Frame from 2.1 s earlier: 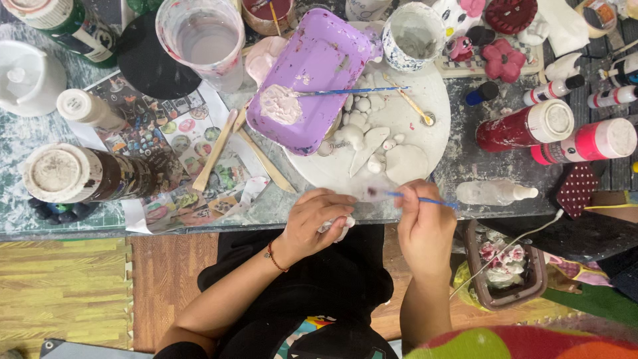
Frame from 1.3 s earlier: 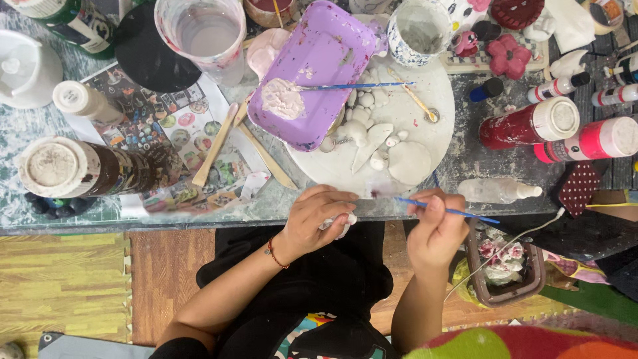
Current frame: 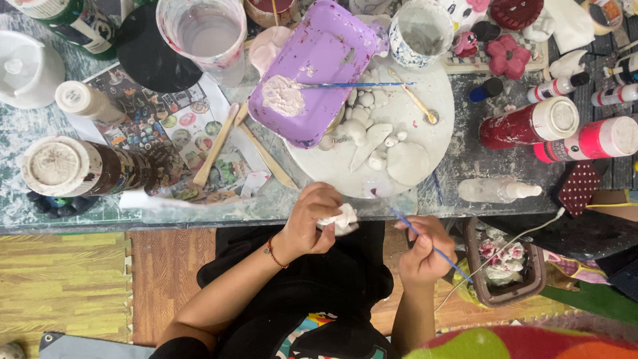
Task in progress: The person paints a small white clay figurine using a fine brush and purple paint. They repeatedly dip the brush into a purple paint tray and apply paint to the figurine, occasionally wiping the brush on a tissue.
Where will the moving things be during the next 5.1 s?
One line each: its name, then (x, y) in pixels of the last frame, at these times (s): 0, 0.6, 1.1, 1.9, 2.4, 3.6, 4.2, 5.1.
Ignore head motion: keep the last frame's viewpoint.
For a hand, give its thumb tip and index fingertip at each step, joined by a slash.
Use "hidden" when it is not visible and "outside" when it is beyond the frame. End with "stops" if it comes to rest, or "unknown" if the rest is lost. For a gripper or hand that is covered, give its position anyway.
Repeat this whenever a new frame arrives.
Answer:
fine blue paintbrush: (423, 237) (433, 204) (434, 197) (424, 200) (421, 197) (418, 192) stops
right hand: (423, 234)/(413, 226) (427, 191)/(424, 202) (433, 186)/(430, 192) (414, 186)/(417, 197) (412, 182)/(415, 194) (406, 180)/(412, 191) (414, 180)/(416, 186) (412, 178)/(416, 184)

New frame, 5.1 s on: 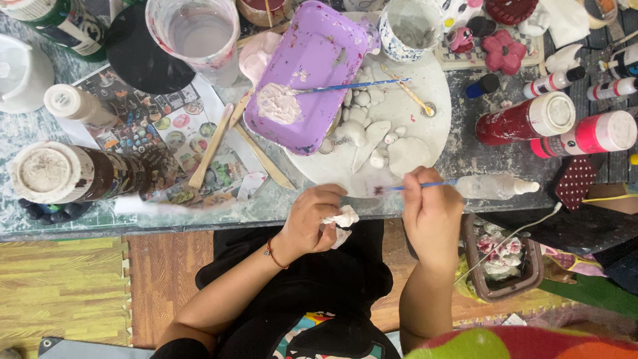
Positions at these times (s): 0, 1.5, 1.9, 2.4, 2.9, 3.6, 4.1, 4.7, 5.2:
fine blue paintbrush: (417, 185) (415, 185) (414, 187) (415, 186) (443, 164) outside (451, 170) (427, 206) (417, 200)
crumpled white tissue: (343, 220) (342, 220) (343, 221) (343, 221) (331, 216) (315, 211) (335, 219) (339, 225) (340, 225)
left hand: (334, 217)/(336, 212) (335, 218)/(335, 211) (336, 218)/(337, 212) (335, 218)/(336, 212) (322, 211)/(322, 203) (304, 202)/(304, 198) (325, 216)/(327, 212) (327, 221)/(331, 218) (327, 222)/(331, 219)
right hand: (408, 175)/(412, 182) (407, 174)/(413, 182) (401, 176)/(408, 188) (406, 176)/(409, 186) (443, 155)/(435, 160) outside (479, 159)/(475, 164) (421, 194)/(431, 195) (411, 188)/(422, 188)

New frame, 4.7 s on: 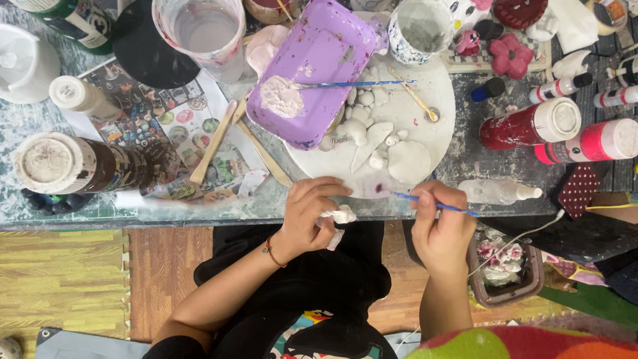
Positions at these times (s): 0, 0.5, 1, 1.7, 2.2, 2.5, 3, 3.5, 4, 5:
fine blue paintbrush: (429, 201) (419, 195) (417, 233) (423, 249) (420, 232) (435, 228) (434, 195) (419, 182) (427, 177) (442, 198)
right hand: (423, 189)/(433, 191) (414, 183)/(424, 183) (421, 236)/(421, 226) (419, 242)/(418, 235) (427, 242)/(428, 236) (439, 230)/(437, 229) (435, 177)/(434, 190) (417, 167)/(426, 177) (422, 163)/(427, 176) (438, 185)/(435, 190)

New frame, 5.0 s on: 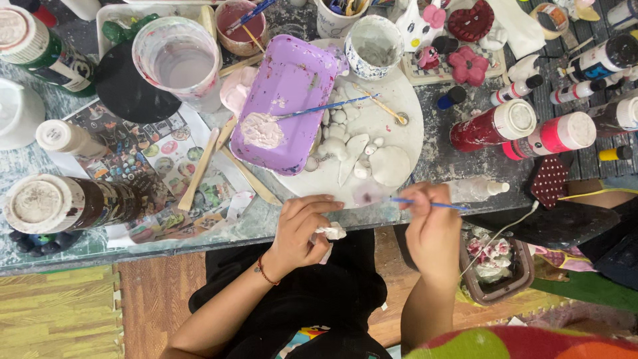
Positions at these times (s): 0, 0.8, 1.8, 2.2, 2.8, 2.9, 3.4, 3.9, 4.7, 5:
fine blue paintbrush: (419, 202) (423, 232) (412, 242) (417, 236) (417, 229) (416, 235) (414, 251) (408, 243) (411, 234) (415, 229)
right hand: (414, 191)/(412, 196) (421, 228)/(419, 223) (415, 245)/(413, 237) (422, 239)/(421, 236) (423, 225)/(421, 228) (422, 229)/(421, 230) (411, 243)/(413, 237) (413, 240)/(414, 235) (412, 230)/(411, 232) (424, 225)/(422, 222)

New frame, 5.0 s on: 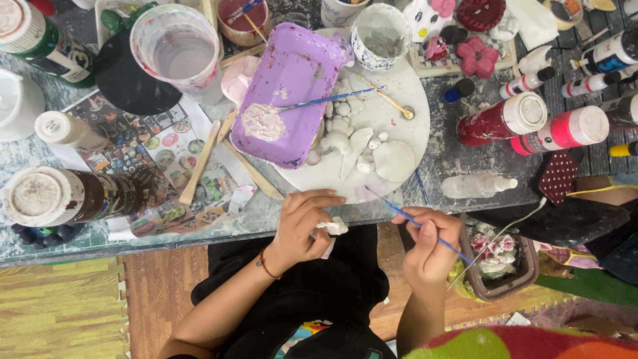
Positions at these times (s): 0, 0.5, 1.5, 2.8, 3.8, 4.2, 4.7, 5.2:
fine blue paintbrush: (419, 225) (413, 191) (404, 175) (405, 186) (412, 186) (408, 186) (423, 199) (421, 211)
right hand: (427, 222)/(425, 219) (416, 176)/(416, 187) (403, 158)/(403, 168) (406, 170)/(406, 180) (410, 171)/(409, 182) (408, 173)/(408, 184) (425, 189)/(424, 195) (425, 208)/(425, 203)

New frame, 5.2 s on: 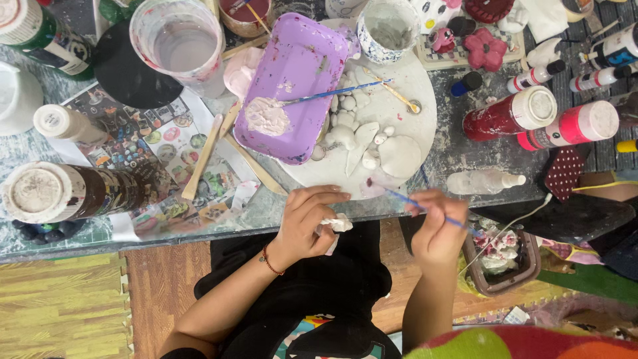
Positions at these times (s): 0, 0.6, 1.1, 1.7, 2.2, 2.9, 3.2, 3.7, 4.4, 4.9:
fine blue paintbrush: (427, 210) (416, 232) (426, 231) (430, 235) (414, 238) (418, 238) (417, 235) (423, 234) (422, 240) (418, 234)
right hand: (431, 207)/(431, 202) (422, 236)/(423, 228) (434, 244)/(432, 233) (435, 241)/(436, 236) (423, 245)/(422, 235) (427, 243)/(426, 237) (427, 239)/(425, 233) (427, 234)/(429, 232) (426, 238)/(427, 235) (423, 233)/(429, 234)

